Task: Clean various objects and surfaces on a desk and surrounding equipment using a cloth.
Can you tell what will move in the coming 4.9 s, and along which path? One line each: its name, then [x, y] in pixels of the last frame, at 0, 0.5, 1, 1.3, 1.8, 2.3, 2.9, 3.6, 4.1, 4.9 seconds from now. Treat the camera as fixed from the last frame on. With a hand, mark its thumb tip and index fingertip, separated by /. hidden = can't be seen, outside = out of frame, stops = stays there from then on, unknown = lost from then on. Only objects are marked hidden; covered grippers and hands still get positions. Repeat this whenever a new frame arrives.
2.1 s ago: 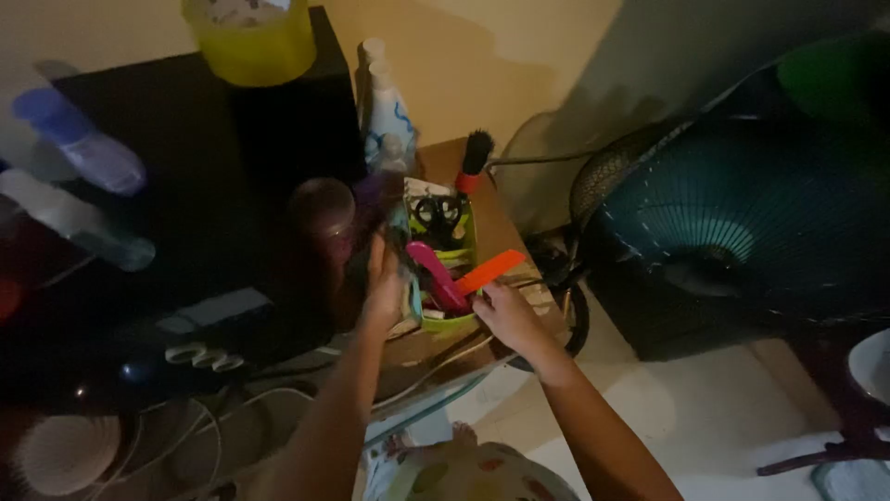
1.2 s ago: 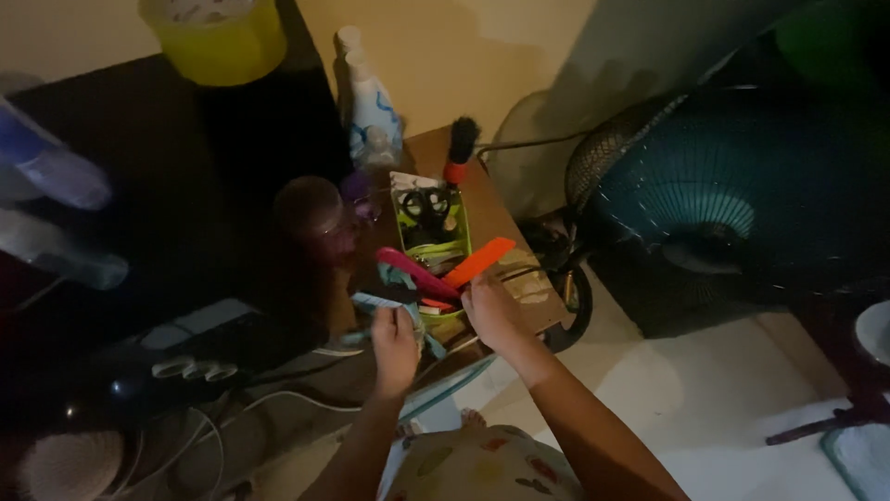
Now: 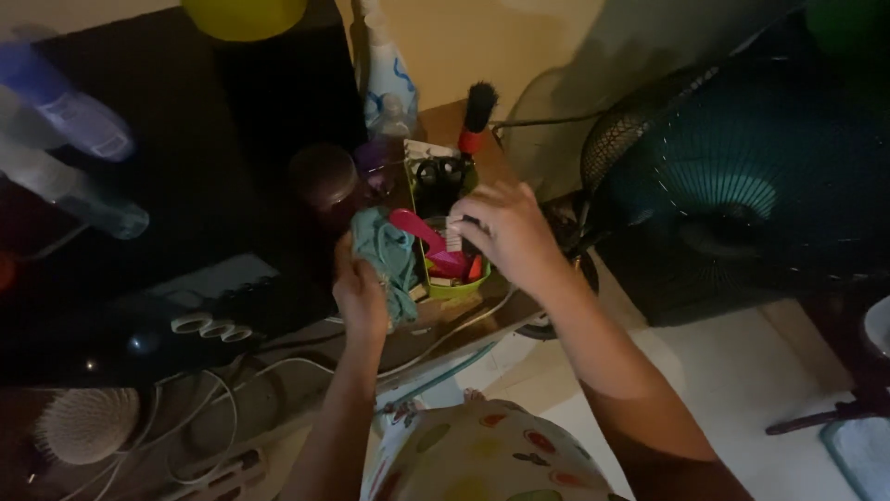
light blue cloth: [387, 259] [394, 260] [403, 178] [396, 248] [405, 249] [422, 278] [512, 313] [529, 290] [512, 293] [510, 180]
black and orange brush with white bristles: [458, 239] [481, 232] stops
left hand: [361, 259]/[351, 234] [407, 277]/[401, 253] [396, 193]/[396, 172] [406, 268]/[398, 249] [401, 236]/[403, 210] [414, 251]/[410, 229] [410, 307]/[406, 294] [433, 260]/[417, 223] [436, 261]/[419, 229] [431, 261]/[415, 241]
right hand: [458, 234]/[457, 225] [467, 261]/[482, 239] [462, 274]/[468, 257] [458, 278]/[466, 252] [456, 278]/[470, 247] [466, 268]/[474, 247] [548, 311]/[556, 278] [512, 287]/[520, 279] [501, 301]/[502, 286] [506, 181]/[501, 160]

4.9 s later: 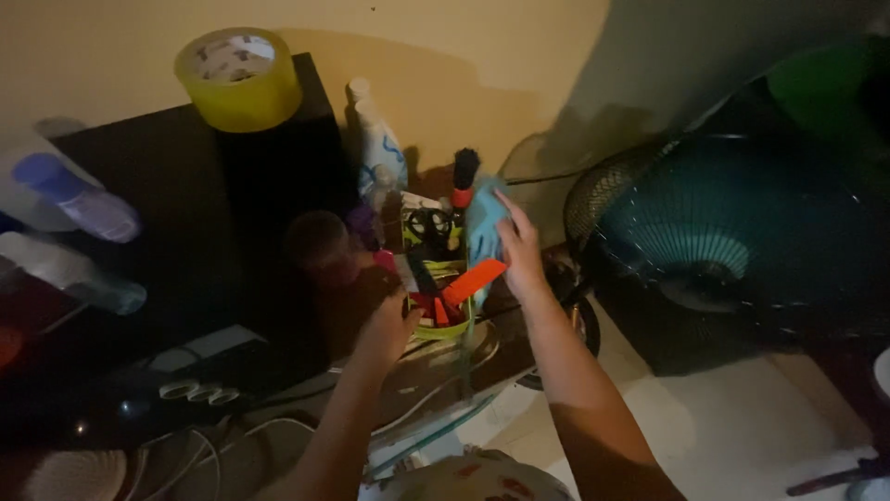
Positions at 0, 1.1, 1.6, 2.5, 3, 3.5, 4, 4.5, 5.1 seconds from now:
light blue cloth: [484, 230] [513, 276] [516, 271] [423, 309] [399, 321] stops
green desk organizer: [437, 273] [453, 224] [453, 186] [438, 189] stops
pink comb: [388, 263] [388, 263] [388, 263] [414, 141] [451, 134] [377, 140] [367, 124] [400, 132] [434, 148]
orange comb: [473, 281] [473, 281] [473, 281] [473, 281] [470, 237] [468, 195] [456, 160] [458, 164] [456, 155]
left hand: [420, 310]/[405, 291] [438, 262]/[435, 269] [446, 219]/[439, 220] [407, 288]/[385, 276] [411, 266]/[391, 257] [362, 149]/[348, 154] [365, 131]/[351, 127] [382, 144]/[383, 134] [433, 126]/[427, 121]
right hand: [491, 227]/[485, 208] [514, 252]/[513, 239] [528, 255]/[522, 242] [447, 189]/[446, 167] [455, 138]/[467, 121] [507, 186]/[546, 167] [455, 152]/[459, 140] [451, 161]/[467, 146] [454, 176]/[459, 152]

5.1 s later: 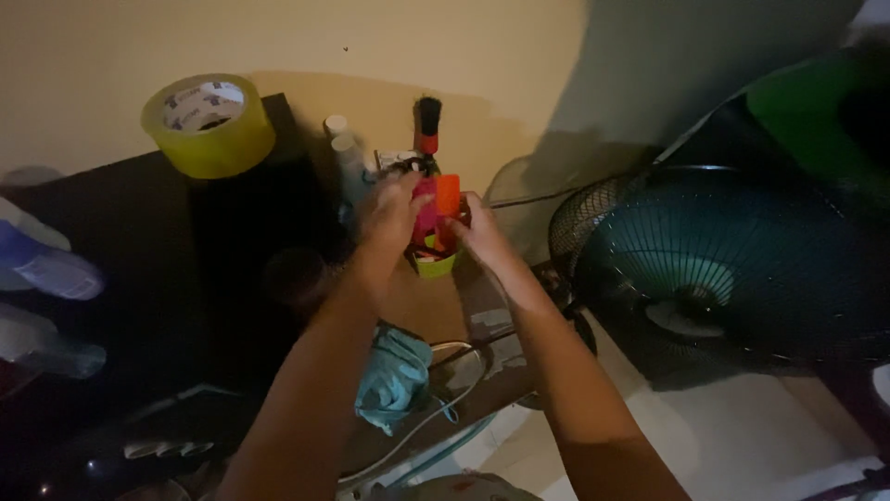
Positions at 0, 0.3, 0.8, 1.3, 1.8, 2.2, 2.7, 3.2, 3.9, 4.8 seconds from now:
pink comb: [426, 209] [422, 211] [415, 213] [414, 220] [414, 223] [426, 230] [409, 200] [422, 199] [423, 228] hidden
orange comb: [448, 205] [442, 203] [454, 203] [454, 203] [437, 209] [445, 205] [445, 205] [445, 205] [438, 188] [448, 218]
black and orange brush with white bristles: hidden hidden [420, 252] [429, 220] [425, 219] [423, 228] [420, 240] [454, 196] [496, 217] [532, 239]
left hand: [425, 176]/[419, 170] [416, 167]/[407, 173] [399, 191]/[397, 186] [401, 177]/[405, 180] [409, 212]/[402, 173] [411, 213]/[402, 170] [381, 219]/[387, 176] [410, 193]/[411, 160] [427, 151]/[422, 159] [434, 218]/[440, 199]
right hand: [447, 220]/[451, 196] [453, 231]/[460, 204] [430, 262]/[422, 250] [437, 227]/[443, 225] [448, 230]/[455, 195] [459, 241]/[472, 203] [438, 256]/[440, 221] [469, 200]/[465, 195] [491, 211]/[499, 199] [536, 232]/[533, 230]

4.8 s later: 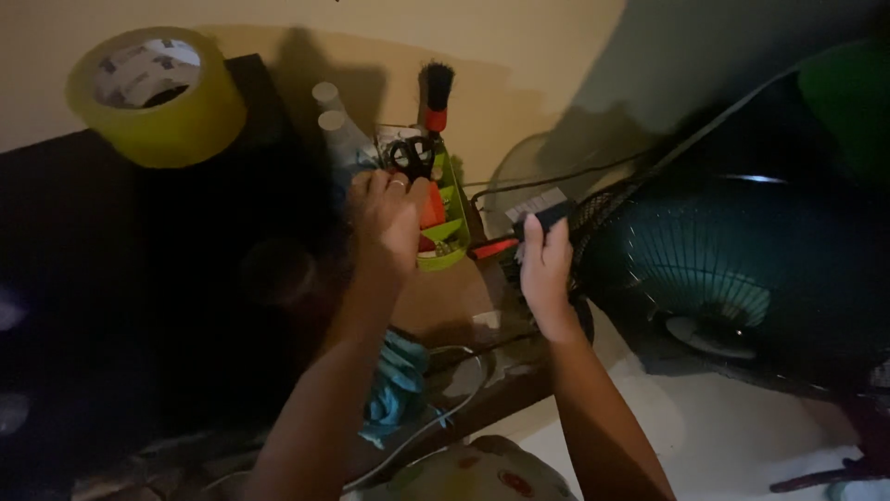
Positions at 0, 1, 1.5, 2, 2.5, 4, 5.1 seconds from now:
light blue cloth: [396, 385] [396, 385] [396, 385] [396, 385] [396, 385] [457, 294] [417, 325]
pink comb: hidden [394, 224] [371, 211] [378, 217] [389, 218] [374, 212] [374, 212]
orange comb: [431, 205] [426, 211] [424, 209] [417, 204] [426, 207] [411, 195] [411, 195]
black and orange brush with white bristles: [526, 225] [535, 257] [509, 210] [460, 215] [455, 204] [430, 195] [430, 195]
left hand: [415, 203]/[422, 182] [457, 257]/[456, 264] [425, 243]/[421, 244] [443, 260]/[448, 248] [446, 264]/[447, 258] [440, 408]/[406, 363] outside
right hand: [530, 219]/[527, 215] [542, 256]/[534, 245] [507, 207]/[511, 197] [458, 221]/[461, 213] [459, 233]/[460, 198] [467, 290]/[468, 266] [308, 431]/[302, 427]

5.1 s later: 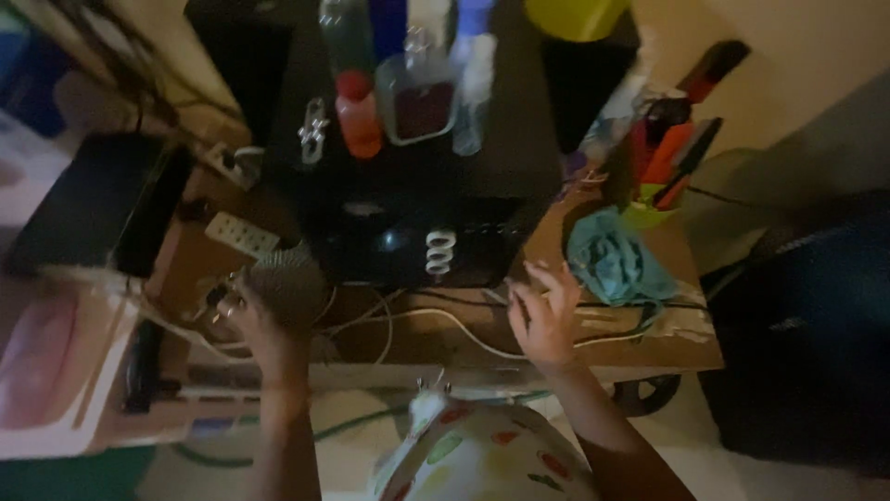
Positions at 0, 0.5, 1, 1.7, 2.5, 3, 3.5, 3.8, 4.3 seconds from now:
light blue cloth: [613, 259] [613, 259] [613, 259] [613, 259] [613, 259] [618, 214] [543, 265] [551, 263] [551, 263]
white round hairbrush: [285, 283] [230, 284] [440, 224] [790, 126] [651, 130] [613, 169] [613, 169] [610, 176] [707, 145]
left hand: [304, 300]/[238, 271] [236, 283]/[200, 290] unknown
right hand: [513, 292]/[517, 284] [506, 305]/[502, 295] [553, 292]/[573, 292] [749, 154]/[801, 106] [647, 168]/[677, 146] [619, 235]/[610, 225] [537, 274]/[542, 261] [621, 199]/[643, 176] [665, 170]/[708, 151]

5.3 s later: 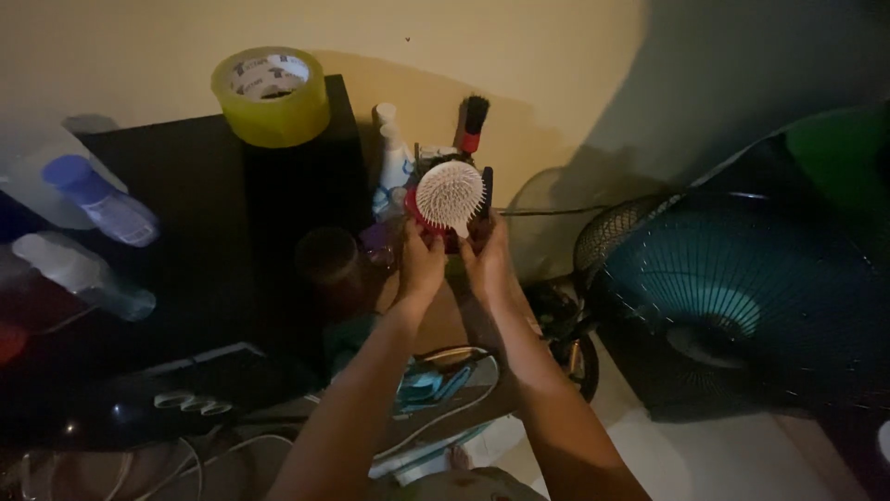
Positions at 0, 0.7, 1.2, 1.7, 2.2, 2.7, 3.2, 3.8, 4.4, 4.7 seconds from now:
light blue cloth: [421, 381] [481, 308] [538, 291] [514, 302] [394, 383] [398, 387] [411, 386] [420, 403] [436, 362] [440, 366]
white round hairbrush: [451, 196] [471, 199] stops
clear glass bottle with pale cap: outside outside outside outside outside outside outside [418, 313] [434, 262] [430, 266]
left hand: [438, 235]/[423, 213] [427, 393]/[413, 370] [456, 422]/[429, 376] [433, 436]/[424, 411] outside outside outside [411, 330]/[396, 301] [431, 395]/[436, 363] [436, 391]/[435, 365]
right hand: [463, 237]/[486, 207] [475, 314]/[476, 292] [523, 296]/[524, 298] [509, 300]/[508, 295] [392, 396]/[403, 364] [398, 392]/[411, 361] [411, 390]/[428, 354] [420, 335]/[425, 295] [435, 273]/[440, 249] [438, 278]/[425, 252]

